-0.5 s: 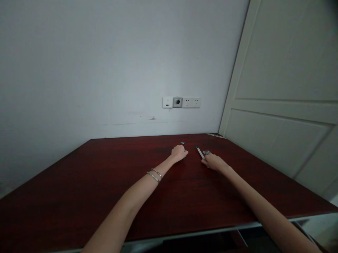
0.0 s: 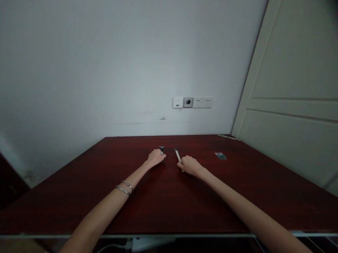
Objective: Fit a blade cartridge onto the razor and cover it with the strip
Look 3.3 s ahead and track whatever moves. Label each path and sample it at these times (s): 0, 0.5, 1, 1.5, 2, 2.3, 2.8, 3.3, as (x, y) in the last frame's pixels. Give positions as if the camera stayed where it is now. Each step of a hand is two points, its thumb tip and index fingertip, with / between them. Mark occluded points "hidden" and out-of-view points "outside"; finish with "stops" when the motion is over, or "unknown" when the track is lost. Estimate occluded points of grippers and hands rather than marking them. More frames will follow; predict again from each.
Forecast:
black and silver razor: (161, 154) (152, 160) (154, 160) stops
long white strip: (180, 160) (164, 164) stops
teal blade cartridge pack: (221, 156) (221, 156) (221, 156) (221, 156) (221, 156) (221, 156) (222, 156) (210, 153)
left hand: (164, 155)/(161, 157) (157, 161)/(154, 163) (158, 162)/(155, 162) (160, 158)/(156, 158) (200, 156)/(196, 149) (221, 161)/(214, 150) (223, 159)/(220, 150) (210, 156)/(208, 147)
right hand: (179, 163)/(183, 166) (163, 168)/(166, 169) (162, 168)/(167, 170) (202, 152)/(202, 151) (231, 158)/(225, 154) (237, 161)/(229, 158) (239, 162)/(230, 159) (239, 163)/(230, 160)

